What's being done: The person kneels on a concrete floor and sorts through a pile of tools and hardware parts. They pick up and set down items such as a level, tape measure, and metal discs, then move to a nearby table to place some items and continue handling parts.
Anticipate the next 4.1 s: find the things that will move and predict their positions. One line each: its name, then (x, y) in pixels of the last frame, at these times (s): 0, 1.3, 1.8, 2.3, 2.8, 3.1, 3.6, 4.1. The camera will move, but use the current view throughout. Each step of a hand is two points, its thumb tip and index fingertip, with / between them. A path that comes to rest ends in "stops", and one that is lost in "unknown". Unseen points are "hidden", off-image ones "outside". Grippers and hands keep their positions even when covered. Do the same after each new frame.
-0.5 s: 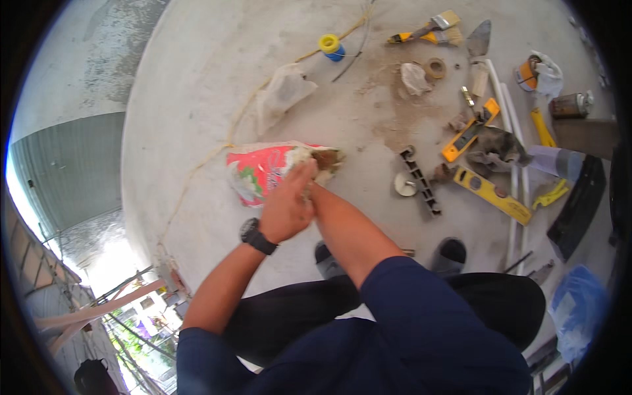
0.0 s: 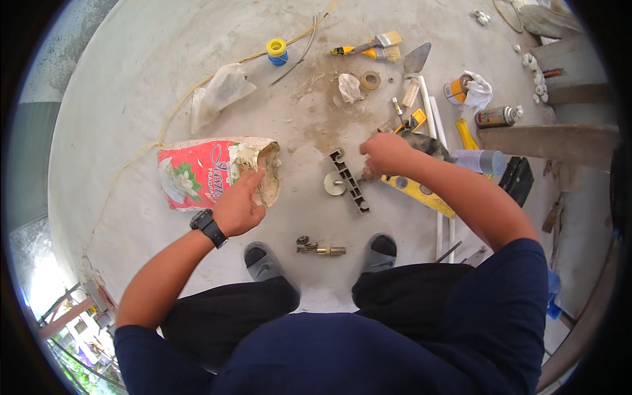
red printed rice sack: (217, 174) (216, 174) (215, 174) (214, 173) (227, 157) (236, 150) (206, 165) (213, 177)
black ribbed bracket with round disc: (349, 182) (341, 197) stops
small metal ring: (340, 152) (340, 152) (337, 151) (356, 140) hidden hidden hidden hidden
left hand: (258, 202)/(261, 168) (267, 195)/(263, 163) (269, 196)/(266, 166) (270, 192)/(267, 164) (272, 173)/(266, 159) (275, 173)/(270, 164) (267, 173)/(254, 164) (249, 185)/(252, 167)
right hand: (372, 165)/(368, 158) (363, 218)/(374, 209) (343, 156)/(346, 150) (356, 147)/(356, 142) unknown

